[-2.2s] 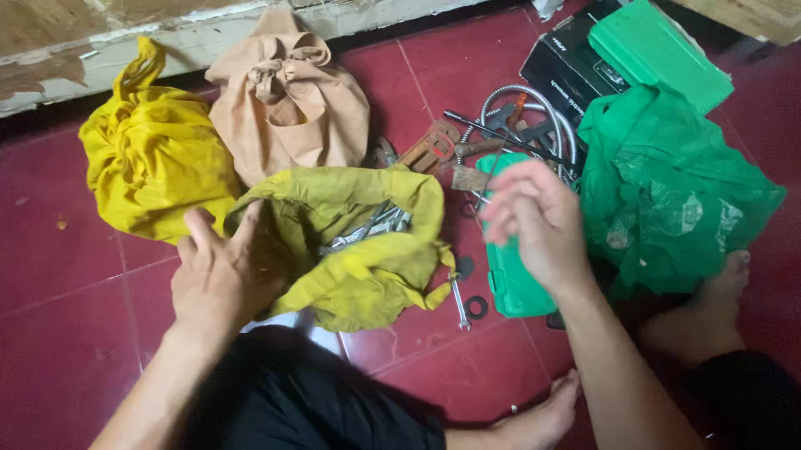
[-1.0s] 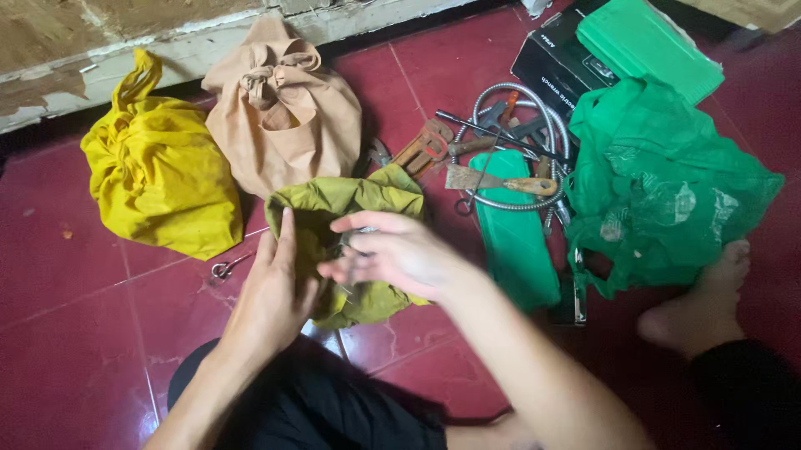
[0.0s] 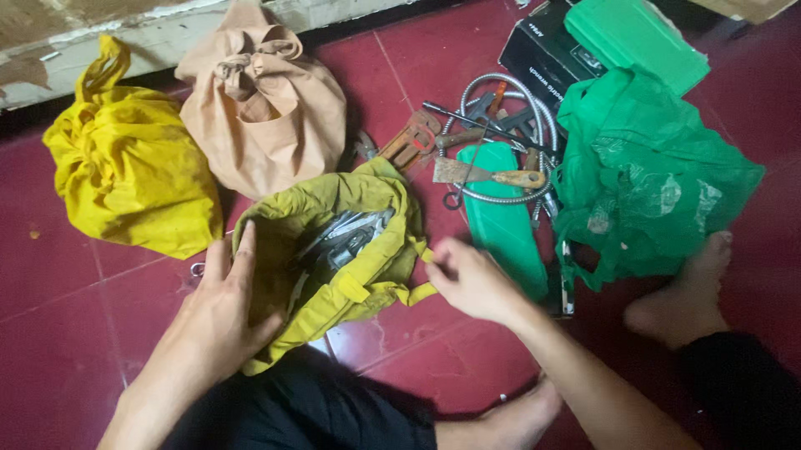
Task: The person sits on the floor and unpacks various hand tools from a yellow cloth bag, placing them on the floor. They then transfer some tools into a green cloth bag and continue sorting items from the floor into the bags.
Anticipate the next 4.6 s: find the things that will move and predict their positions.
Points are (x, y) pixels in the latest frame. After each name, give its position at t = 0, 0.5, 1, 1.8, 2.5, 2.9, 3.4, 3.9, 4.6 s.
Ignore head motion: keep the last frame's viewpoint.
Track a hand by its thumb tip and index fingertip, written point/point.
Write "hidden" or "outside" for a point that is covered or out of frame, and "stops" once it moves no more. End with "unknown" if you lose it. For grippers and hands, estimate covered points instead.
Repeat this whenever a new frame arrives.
olive-yellow cloth bag: (328, 256) (328, 252) (336, 252) (368, 274) (353, 264) (355, 253) (336, 251) (367, 221) (367, 221)
green cloth bag: (651, 175) (651, 175) (651, 175) (651, 175) (651, 175) (651, 175) (651, 175) (641, 180) (751, 217)
black ring washer: (441, 269) (289, 266) hidden hidden hidden hidden hidden hidden hidden
small dark metal hook: (453, 199) (459, 195) (364, 223) hidden hidden hidden hidden hidden hidden
thin metal rod: (472, 164) (472, 164) (472, 164) (472, 164) (494, 181) (389, 287) (335, 245) hidden hidden
left hand: (281, 320)/(246, 221) (280, 298)/(237, 196) (307, 280)/(279, 182) (329, 299)/(326, 222) (322, 234)/(329, 151) (319, 226)/(342, 135) (273, 231)/(298, 148) (559, 213)/(573, 185) (623, 188)/(620, 167)
right hand: (426, 270)/(432, 260) (448, 230)/(447, 212) (375, 228)/(373, 215) (517, 194)/(512, 177) (507, 163)/(506, 164) (405, 307)/(388, 282) (353, 255)/(355, 242) (681, 186)/(684, 174) outside

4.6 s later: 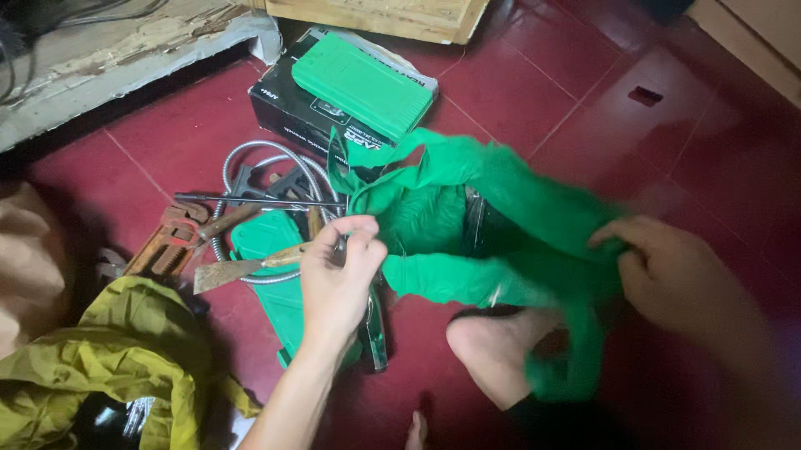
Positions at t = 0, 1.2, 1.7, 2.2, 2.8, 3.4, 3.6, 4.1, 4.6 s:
green cloth bag: (488, 231) (512, 269) (495, 296) (512, 304) (494, 311) (492, 327) (493, 329) (492, 352) (488, 342)
left hand: (381, 244)/(374, 223) (405, 266)/(431, 256) (446, 297)/(437, 242) (434, 237)/(430, 238) (402, 267)/(404, 248) (456, 413)/(452, 322) (464, 409)/(466, 312) (469, 409)/(459, 331) (456, 407)/(465, 373)
right hand: (614, 246)/(595, 231) (622, 203)/(601, 211) (597, 240)/(581, 218) (616, 262)/(611, 257) (518, 315)/(514, 303) (531, 333)/(541, 334) (500, 354)/(498, 345) (521, 418)/(543, 411) (496, 376)/(503, 357)

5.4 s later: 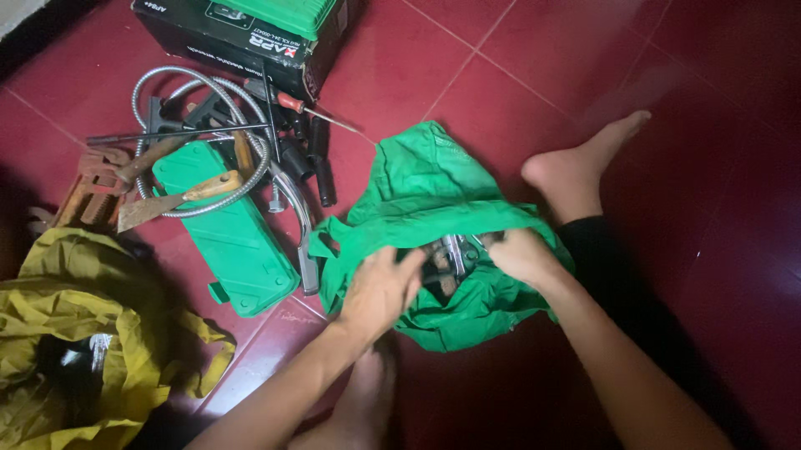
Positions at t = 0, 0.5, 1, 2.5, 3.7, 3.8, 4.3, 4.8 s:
green cloth bag: (438, 244) (438, 237) (421, 238) (217, 212) stops
black hex key set: (435, 275) (434, 272) (418, 268) (425, 221) outside outside hidden hidden
left hand: (412, 282)/(426, 248) (422, 306)/(411, 291) (407, 268)/(398, 257) (404, 230)/(403, 207) outside outside outside outside
right hand: (478, 236)/(477, 233) (465, 249)/(466, 243) (432, 274)/(427, 255) (439, 223)/(423, 224) outside outside outside outside

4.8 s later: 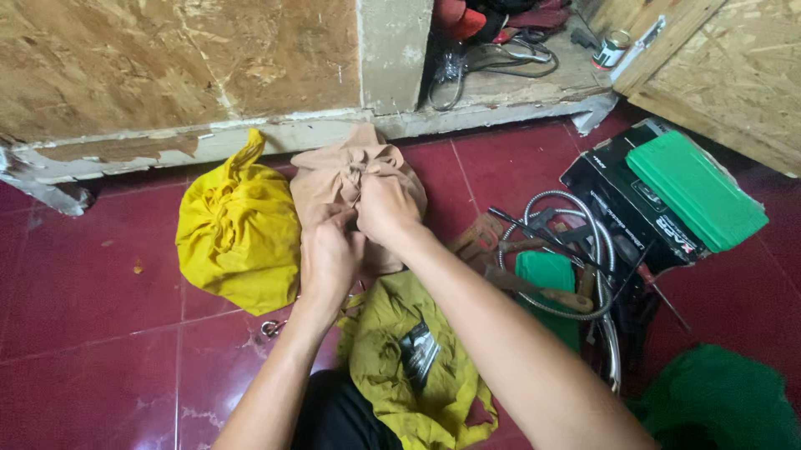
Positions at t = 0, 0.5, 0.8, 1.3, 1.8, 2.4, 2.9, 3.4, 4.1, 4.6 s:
green cloth bag: (713, 400) (713, 400) (713, 400) outside outside (656, 401) (659, 346) (644, 374) (661, 387) (670, 397)
left hand: (352, 236)/(353, 212) (359, 239)/(361, 213) (469, 276)/(473, 248) outside (648, 444)/(684, 386) (592, 409)/(612, 344) (585, 374)/(626, 325) (595, 405)/(630, 364) outside outside
right hand: (368, 220)/(368, 211) (366, 223)/(368, 219) (507, 280)/(503, 275) outside outside/(710, 442) (649, 410)/(651, 403) (692, 310)/(688, 297) (673, 345)/(668, 329) (668, 358)/(684, 338) (679, 366)/(686, 357)

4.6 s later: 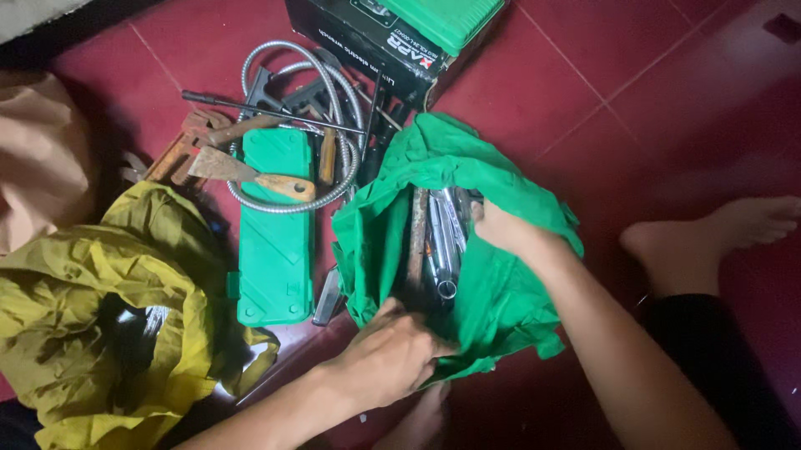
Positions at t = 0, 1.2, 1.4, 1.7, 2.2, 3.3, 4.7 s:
green cloth bag: (453, 247) (459, 260) (459, 260) (459, 260) (459, 260) (439, 238) (436, 234)
rusty orange pipe wrench: (184, 150) (184, 150) (187, 170) (180, 164) (43, 51) (448, 220) (454, 207)
left hand: (426, 367)/(455, 354) (247, 188)/(235, 170) (211, 183)/(160, 153) (186, 180)/(146, 145) (80, 61)/(20, 19) (369, 220)/(365, 130) (365, 229)/(367, 114)
right hand: (470, 202)/(478, 187) (445, 286)/(438, 271) (411, 288)/(409, 279) (387, 261)/(387, 251) (362, 258)/(355, 235) (451, 218)/(444, 216) (439, 239)/(450, 208)

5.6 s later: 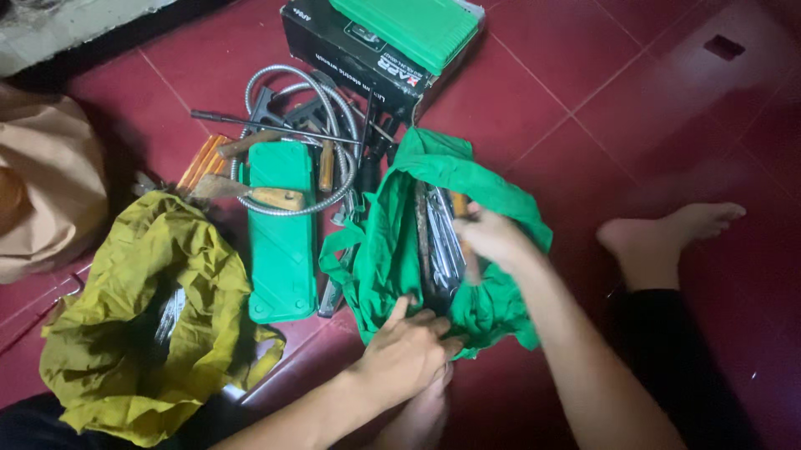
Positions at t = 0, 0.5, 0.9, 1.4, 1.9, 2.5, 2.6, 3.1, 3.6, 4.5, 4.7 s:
green cloth bag: (441, 244) (433, 246) (438, 244) (433, 242) (412, 232) (426, 235) (426, 235) (428, 243) (398, 291) (288, 250) (288, 250)
peach knotted cloth bag: (48, 181) (48, 181) (48, 181) (48, 181) (48, 181) (48, 181) (48, 181) (48, 181) (48, 181) (64, 176) (60, 184)
blue-gray slim metal tool: hidden hidden hidden hidden hidden hidden hidden hidden (383, 253) outside hidden
left hand: (441, 361)/(451, 351) (423, 311)/(403, 281) (421, 327)/(429, 289) (406, 294)/(394, 283) (369, 213)/(370, 189) (366, 203)/(369, 198) (368, 215)/(377, 186) (381, 312)/(368, 301) (326, 331)/(338, 307) outside outside
right hand: (454, 221)/(463, 214) (428, 238)/(436, 214) (434, 231)/(452, 210) (422, 266)/(409, 247) (434, 254)/(426, 243) (452, 193)/(459, 161) (447, 201)/(452, 180) (405, 264)/(399, 252) (393, 241)/(377, 236) outside outside

